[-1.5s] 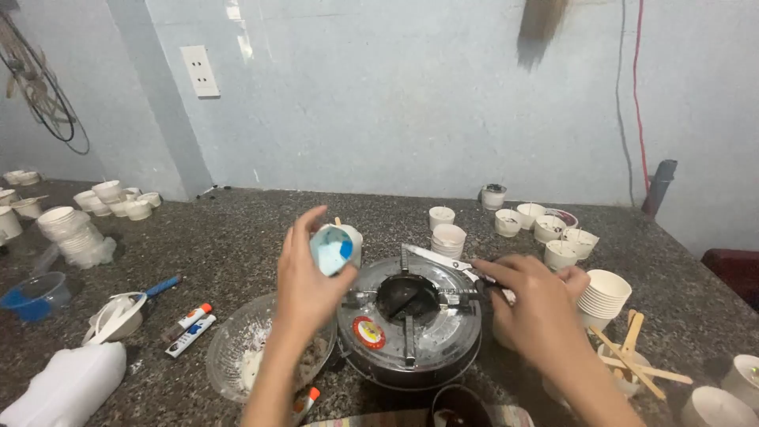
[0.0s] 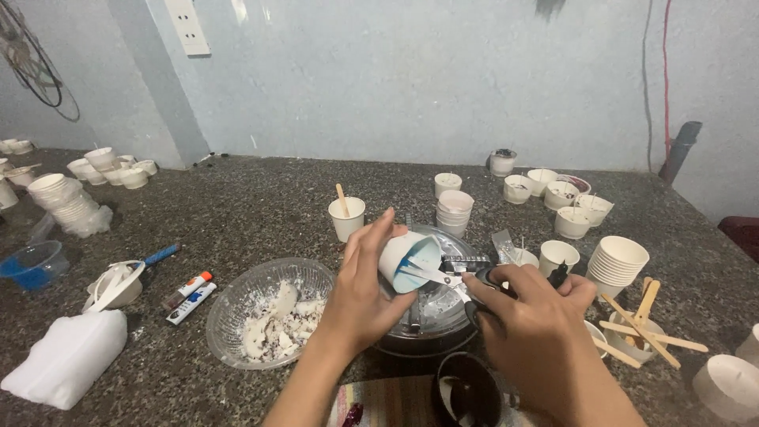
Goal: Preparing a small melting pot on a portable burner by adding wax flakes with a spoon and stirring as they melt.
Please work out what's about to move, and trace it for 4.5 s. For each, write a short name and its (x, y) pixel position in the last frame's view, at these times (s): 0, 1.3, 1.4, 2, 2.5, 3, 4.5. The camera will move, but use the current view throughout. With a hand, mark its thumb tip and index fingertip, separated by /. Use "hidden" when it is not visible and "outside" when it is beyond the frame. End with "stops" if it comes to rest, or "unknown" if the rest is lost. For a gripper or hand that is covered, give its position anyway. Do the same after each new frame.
paper cup with blue gel: (409, 261) (403, 259) (403, 259) (411, 265) (402, 256) (307, 211) (317, 256)
black-handled scissors: (453, 282) (457, 279) (464, 279) (469, 300) (471, 291) (486, 258) (485, 265)
blue fuel gel lump: (406, 261) (399, 262) (401, 259) (404, 252) (406, 247) (437, 209) (438, 219)
left hand: (420, 290)/(389, 213) (414, 291)/(381, 210) (414, 291)/(385, 211) (408, 296)/(403, 221) (408, 287)/(390, 217) (321, 225)/(292, 194) (305, 420)/(280, 423)
right hand: (490, 308)/(467, 288) (496, 313)/(476, 284) (500, 309)/(477, 284) (491, 325)/(470, 301) (494, 315)/(473, 295) (506, 292)/(495, 264) (500, 293)/(493, 268)

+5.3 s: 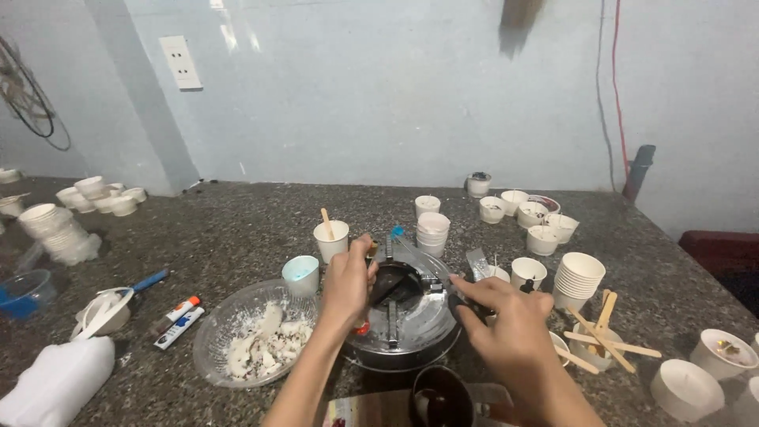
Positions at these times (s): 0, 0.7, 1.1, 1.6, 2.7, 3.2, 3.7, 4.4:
black-handled scissors: (444, 278) (450, 290) (448, 286) (436, 282) (428, 280) (427, 281) (442, 281) (383, 416)
white and orange lighter: (369, 253) (312, 248) (302, 246) (309, 244) (311, 246) (308, 246) (304, 245) (295, 236)
blue fuel gel lump: (397, 231) (400, 272) (391, 293) hidden hidden hidden hidden hidden
left hand: (364, 238)/(365, 278) (297, 240)/(318, 282) (287, 238)/(309, 281) (298, 238)/(315, 281) (297, 239)/(322, 276) (295, 239)/(316, 280) (289, 240)/(314, 277) (289, 239)/(302, 257)
right hand: (457, 305)/(452, 279) (488, 308)/(460, 291) (493, 297)/(464, 301) (465, 279)/(458, 288) (458, 271)/(454, 279) (457, 272)/(453, 277) (471, 266)/(464, 275) (401, 417)/(406, 417)

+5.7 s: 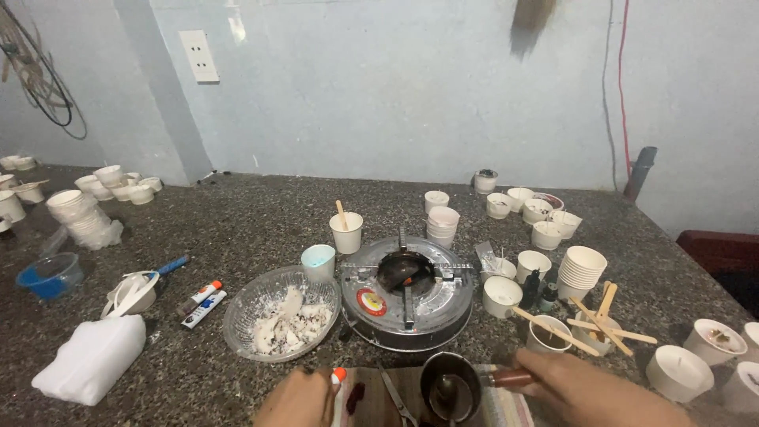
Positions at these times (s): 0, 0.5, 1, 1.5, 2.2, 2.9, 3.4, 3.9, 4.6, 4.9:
small melting pot with wooden handle: (451, 387) (409, 271) (406, 272) (407, 265) stops
small metal spoon: (452, 406) (407, 300) (400, 260) (392, 253) (389, 257) stops
white wax chunk: hidden hidden hidden hidden hidden hidden (320, 316) (307, 273) (411, 267) (411, 267)
left hand: (322, 396)/(320, 390) (356, 319)/(359, 287) (400, 251)/(405, 250) (384, 244)/(394, 248) (379, 237)/(377, 262) (318, 307)/(326, 302) (322, 321)/(322, 311) (310, 271)/(309, 276) (383, 222)/(369, 230) (376, 235)/(360, 211)
right hand: (506, 421)/(509, 394) (471, 301)/(468, 299) (451, 305)/(448, 301) (453, 300)/(439, 282) (452, 302)/(449, 297) (452, 303)/(446, 293) (452, 303)/(447, 295) (451, 302)/(442, 279) stops

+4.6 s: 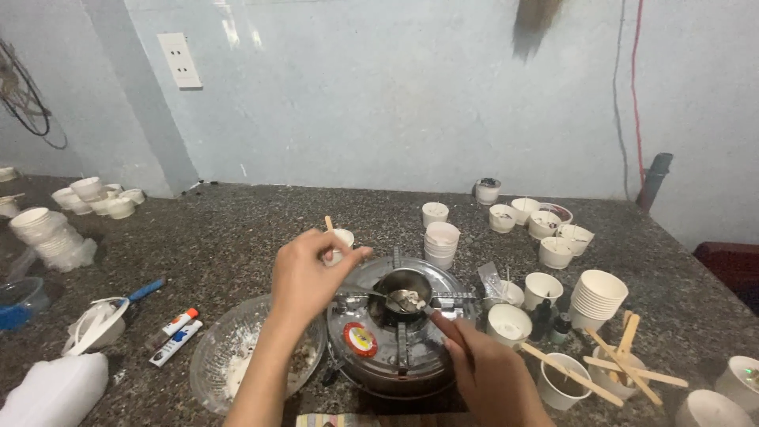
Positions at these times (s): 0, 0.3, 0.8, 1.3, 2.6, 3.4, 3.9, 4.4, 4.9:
small metal spoon: (375, 294) (375, 294) (385, 288) (384, 284) (389, 297) (379, 302) (385, 306) (387, 305) (388, 298)
white wax chunk: (406, 299) (406, 299) (406, 299) (393, 309) (386, 300) (380, 309) (386, 313) stops
left hand: (367, 252)/(353, 261) (358, 269)/(343, 236) (372, 271)/(370, 262) (376, 266)/(391, 267) (382, 282)/(393, 293) (380, 278)/(369, 283) (381, 289)/(381, 282) (389, 310)/(386, 274) (376, 279)/(387, 287)

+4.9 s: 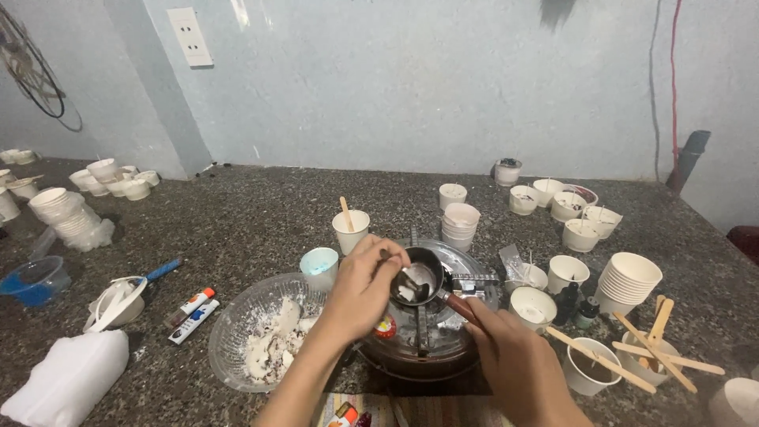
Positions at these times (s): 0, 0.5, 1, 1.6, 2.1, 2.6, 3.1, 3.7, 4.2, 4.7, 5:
small metal spoon: (409, 278) (414, 269) (411, 259) (417, 263) (412, 258) (406, 267) (407, 272) (407, 262) (408, 265) (410, 275) (413, 275)
white wax chunk: (407, 292) (421, 286) (427, 259) (420, 263) (418, 259) (421, 281) (427, 288) (417, 257) (419, 284) stops
left hand: (397, 258)/(408, 266) (400, 253)/(410, 256) (397, 254)/(407, 249) (403, 259)/(418, 256) (398, 256)/(410, 255) (395, 253)/(408, 263) (393, 250)/(405, 264) (393, 249)/(406, 259) (391, 249)/(405, 257) (401, 259)/(409, 275) (401, 258)/(411, 274)

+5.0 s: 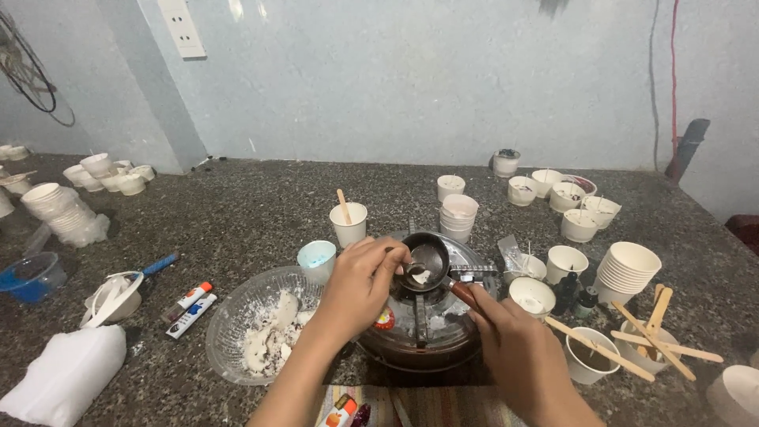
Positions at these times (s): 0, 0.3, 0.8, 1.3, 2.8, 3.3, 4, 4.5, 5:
white wax chunk: (421, 276) (422, 276) (422, 276) (422, 276) (421, 273) (430, 254) (419, 275) (419, 275) (420, 255)
left hand: (399, 250)/(409, 265) (403, 254)/(410, 271) (409, 262)/(419, 267) (410, 263)/(419, 267) (407, 261)/(419, 260) (408, 259)/(420, 257) (403, 258)/(413, 261) (407, 263)/(417, 263) (407, 263)/(415, 258)

